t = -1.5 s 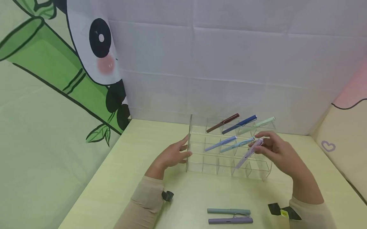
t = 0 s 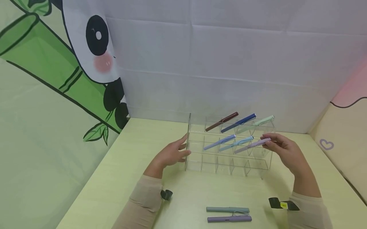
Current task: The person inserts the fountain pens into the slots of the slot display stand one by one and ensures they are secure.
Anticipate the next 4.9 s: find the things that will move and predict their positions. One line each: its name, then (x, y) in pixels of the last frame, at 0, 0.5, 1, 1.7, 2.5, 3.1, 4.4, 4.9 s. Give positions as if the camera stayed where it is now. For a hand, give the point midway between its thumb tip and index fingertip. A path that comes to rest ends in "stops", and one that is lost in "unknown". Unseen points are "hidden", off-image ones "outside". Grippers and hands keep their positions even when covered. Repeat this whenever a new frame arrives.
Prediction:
gray-green fountain pen: (228, 210) (228, 210) (228, 210) (227, 211) (231, 183) (223, 170) (224, 159) (217, 162)
right hand: (259, 139) (273, 135) (257, 159) (235, 215) (230, 182) (217, 169) (224, 155) (219, 160)

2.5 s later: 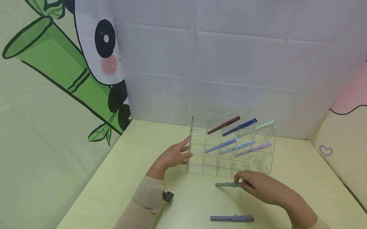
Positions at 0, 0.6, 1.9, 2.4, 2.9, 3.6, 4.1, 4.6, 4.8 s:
gray-green fountain pen: (233, 184) (225, 172) (225, 161) (219, 164) stops
dark purple fountain pen: (232, 218) (232, 218) (232, 218) (232, 218) (232, 218) (232, 218) (235, 207) (242, 184) (237, 178)
right hand: (231, 184) (219, 170) (226, 157) (221, 162) (229, 156) (240, 218) (243, 207) (235, 178) (231, 172)

